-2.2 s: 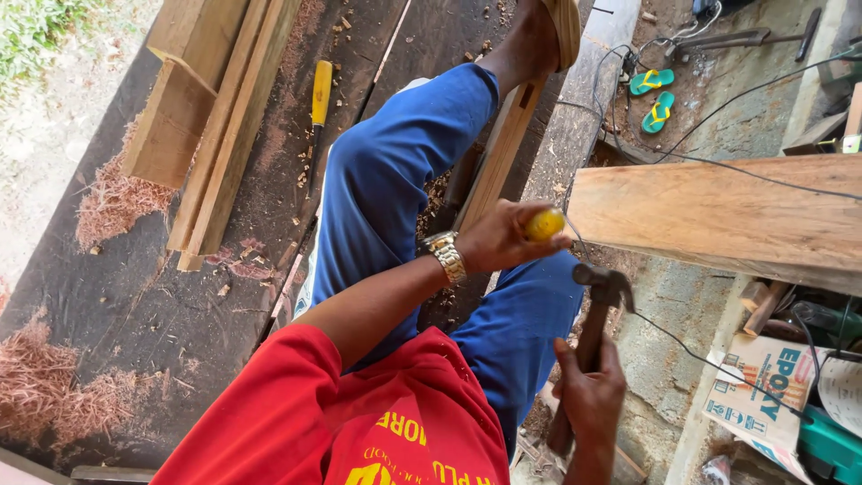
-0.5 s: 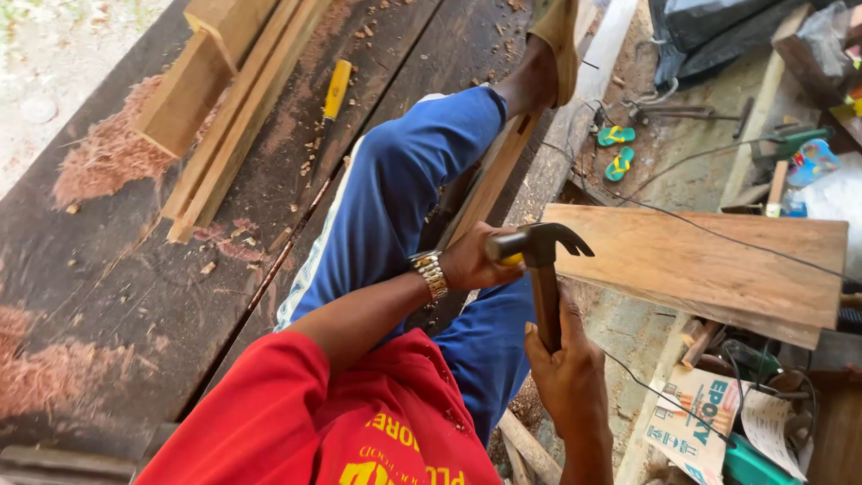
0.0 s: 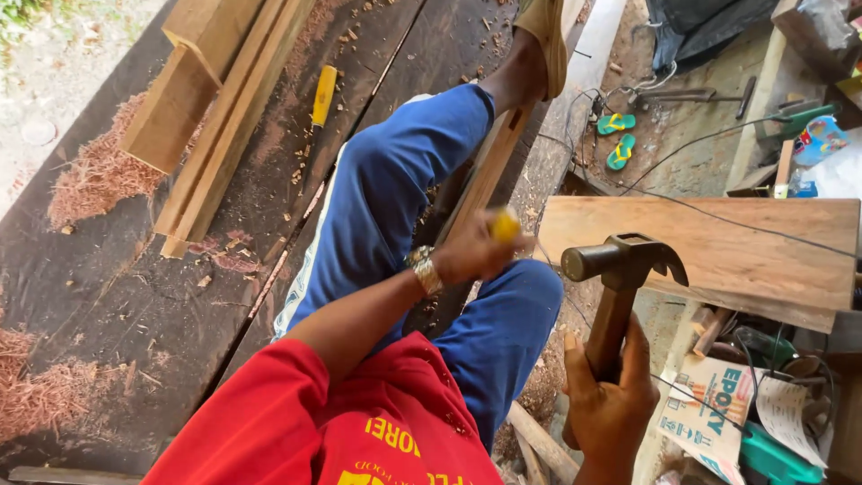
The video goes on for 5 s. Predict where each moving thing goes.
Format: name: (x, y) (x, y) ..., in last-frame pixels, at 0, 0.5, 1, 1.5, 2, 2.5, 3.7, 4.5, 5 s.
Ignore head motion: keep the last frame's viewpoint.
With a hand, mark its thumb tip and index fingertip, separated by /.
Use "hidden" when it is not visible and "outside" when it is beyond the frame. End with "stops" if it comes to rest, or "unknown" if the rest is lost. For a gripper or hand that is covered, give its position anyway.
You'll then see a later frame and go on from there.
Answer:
claw hammer with wooden handle: (609, 326) (608, 333) (607, 330) (611, 326) (719, 323) (543, 295) (534, 309) (575, 339) (578, 336)
yellow-handled chisel: (501, 229) (494, 211) (500, 213) (540, 235) (515, 233) (500, 259) (497, 272) (514, 214) (515, 216)
left hand: (529, 254)/(511, 255) (529, 221)/(505, 226) (535, 219)/(516, 223) (569, 249)/(551, 239) (549, 243)/(525, 240) (533, 265)/(537, 241) (526, 284)/(523, 269) (549, 226)/(524, 224) (551, 230)/(527, 227)
right hand: (572, 344)/(622, 310) (573, 351)/(618, 321) (572, 349)/(617, 317) (574, 347)/(621, 313) (653, 334)/(723, 306) (536, 330)/(569, 282) (525, 335)/(560, 289) (544, 353)/(591, 326) (546, 353)/(594, 326)

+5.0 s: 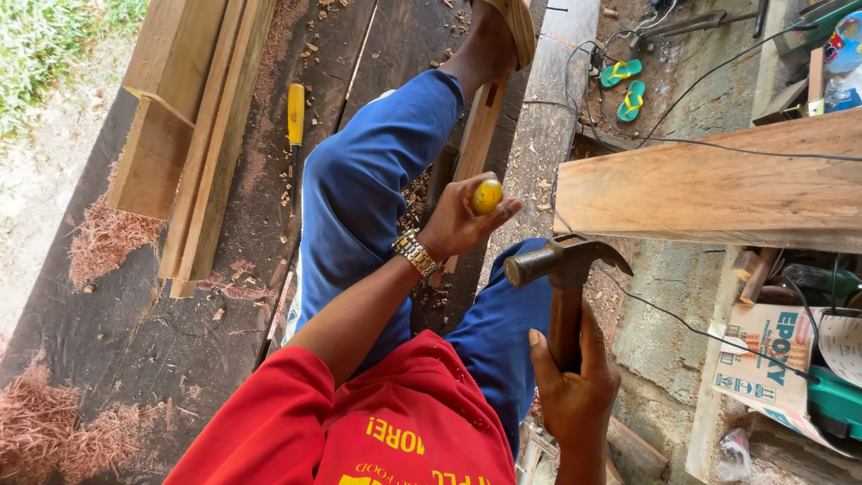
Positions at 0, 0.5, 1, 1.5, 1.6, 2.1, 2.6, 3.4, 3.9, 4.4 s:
claw hammer with wooden handle: (566, 314) (674, 292) (529, 267) (799, 354) (780, 334) (689, 302) (522, 277) (563, 303) (568, 314) (572, 318)
yellow-handled chisel: (483, 199) (496, 218) (487, 233) (488, 229) (489, 233) (486, 237) (479, 249) (470, 320) (494, 178) (471, 176)
left hand: (522, 208)/(499, 209) (529, 232)/(519, 217) (510, 240)/(509, 223) (513, 236)/(502, 226) (514, 240)/(505, 231) (514, 241)/(496, 238) (499, 250)/(504, 239) (500, 318)/(475, 313) (526, 188)/(505, 198) (507, 183)/(487, 188)
right hand: (535, 336)/(580, 301) (619, 308)/(692, 270) (541, 304)/(561, 249) (770, 313)/(769, 312) (692, 309)/(693, 301) (616, 298)/(698, 263) (507, 307)/(540, 253) (533, 326)/(574, 285) (540, 334)/(583, 301) (542, 338)/(587, 304)

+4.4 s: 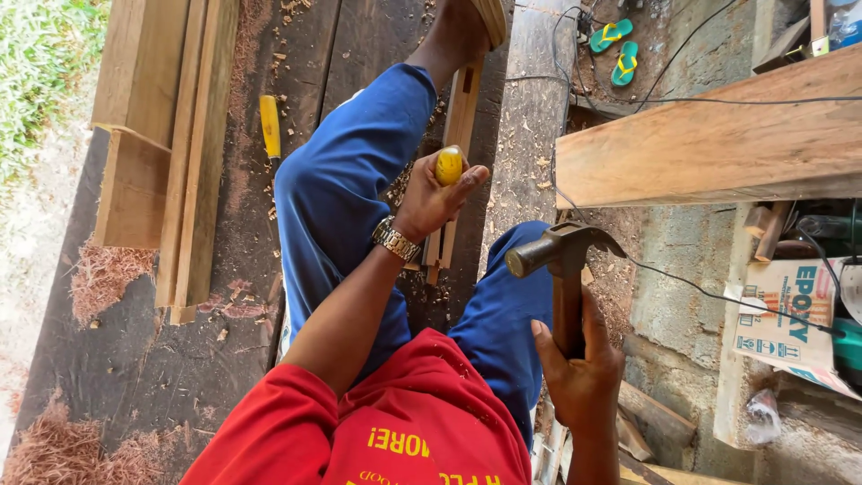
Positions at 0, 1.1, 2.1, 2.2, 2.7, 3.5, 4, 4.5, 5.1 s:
claw hammer with wooden handle: (567, 303) (758, 265) (516, 261) (512, 267) (508, 261) (577, 333) (579, 317) (574, 317) (572, 311)
yellow-handled chisel: (447, 170) (488, 206) (474, 235) (468, 240) (466, 237) (476, 188) (454, 174) (447, 171) (508, 208)
left hand: (484, 172)/(467, 180) (522, 213)/(504, 212) (504, 244)/(504, 224) (497, 249)/(496, 228) (496, 252)/(493, 236) (500, 184)/(485, 190) (492, 178)/(475, 188) (485, 173)/(470, 182) (535, 219)/(521, 210)
right hand: (539, 327)/(581, 287) (667, 272)/(756, 229) (528, 291)/(546, 249) (514, 298)/(533, 237) (513, 295)/(527, 242) (548, 340)/(591, 308) (549, 330)/(595, 295) (544, 330)/(587, 292) (540, 325)/(589, 286)

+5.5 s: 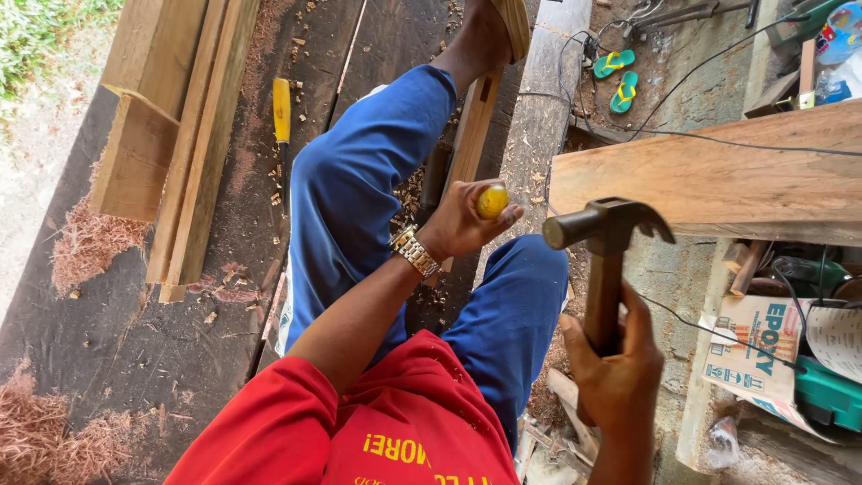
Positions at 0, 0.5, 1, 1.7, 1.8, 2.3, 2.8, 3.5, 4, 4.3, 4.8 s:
claw hammer with wooden handle: (603, 290) (811, 338) (588, 246) (542, 254) (608, 264) (526, 272) (649, 337) (567, 313) stops
yellow-handled chisel: (489, 203) (499, 214) (491, 214) (485, 223) (486, 225) (482, 269) (483, 247) (484, 152) (467, 172) (465, 170) (476, 176)
left hand: (526, 217)/(508, 217) (532, 224)/(520, 218) (522, 223)/(507, 217) (510, 234)/(501, 227) (515, 230)/(504, 221) (506, 279)/(494, 271) (515, 246)/(493, 247) (508, 155)/(493, 158) (505, 174)/(483, 184) (502, 172)/(481, 182) (512, 183)/(492, 188)
right hand: (564, 321)/(614, 282) (729, 279)/(823, 258) (568, 283)/(613, 225) (532, 300)/(563, 241) (556, 297)/(606, 240) (511, 305)/(544, 252) (572, 323)/(635, 298) (540, 336)/(584, 303) stops

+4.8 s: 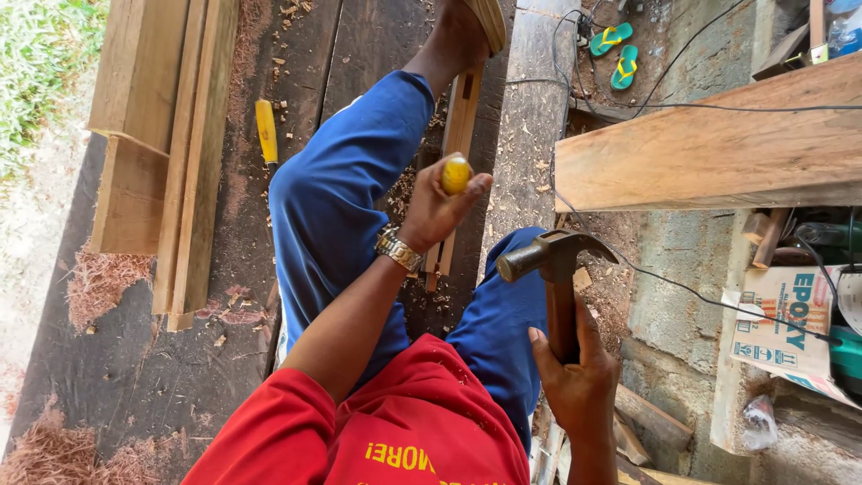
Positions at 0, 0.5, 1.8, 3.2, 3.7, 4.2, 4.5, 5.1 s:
claw hammer with wooden handle: (560, 310) (815, 330) (540, 265) (582, 309) (582, 309) (591, 296) (651, 270) (733, 246)
yellow-handled chisel: (454, 178) (485, 211) (472, 238) (475, 180) (449, 174) (496, 198) (491, 206) (482, 202)
left hand: (489, 181)/(472, 188) (519, 214)/(497, 216) (504, 241)/(492, 230) (510, 191)/(493, 198) (486, 177)/(470, 185) (526, 207)/(514, 207) (524, 216)/(513, 213) (513, 208)/(493, 208)
right hand: (536, 333)/(575, 292) (767, 290)/(774, 311) (534, 304)/(561, 247) (546, 328)/(590, 294) (546, 330)/(593, 295) (553, 319)/(600, 281) (602, 294)/(663, 249) (601, 261)/(611, 240)

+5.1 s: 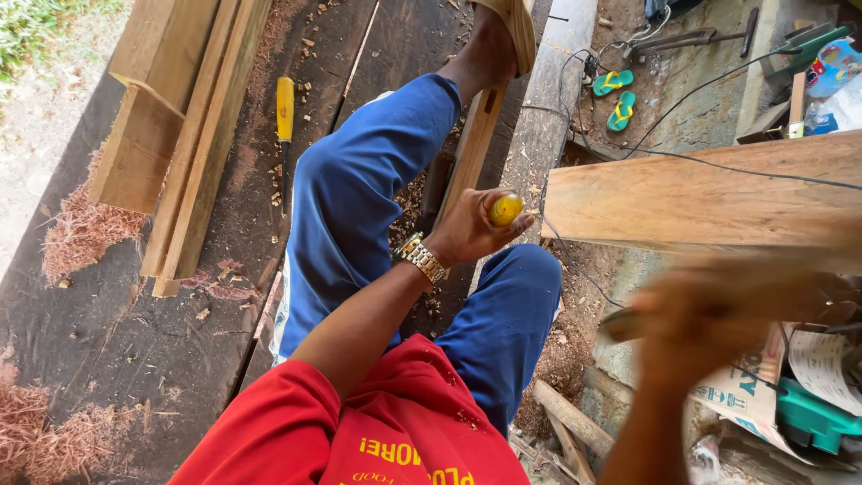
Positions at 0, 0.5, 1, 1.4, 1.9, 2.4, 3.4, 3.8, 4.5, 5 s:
claw hammer with wooden handle: (734, 290) (803, 332) (532, 264) (553, 270) (578, 296) (579, 313) (562, 315) (567, 311) (792, 324) (648, 260)
yellow-handled chisel: (502, 212) (498, 218) (487, 227) (489, 233) (493, 222) (487, 176) (484, 172) (515, 200) (510, 217) (501, 221)
left hand: (532, 223)/(511, 220) (529, 225)/(511, 222) (510, 235)/(513, 217) (524, 241)/(511, 233) (519, 231)/(501, 232) (521, 185)/(501, 191) (516, 171)/(502, 178) (548, 211)/(529, 206) (544, 226)/(519, 222) (533, 228)/(517, 222)
right hand: (609, 286)/(620, 267) (723, 301)/(763, 275) (522, 310)/(553, 252) (548, 297)/(587, 257) (543, 318)/(584, 283) (549, 328)/(587, 298) (531, 335)/(572, 305) (537, 333)/(580, 301) (786, 302)/(745, 321) (615, 291)/(658, 249)

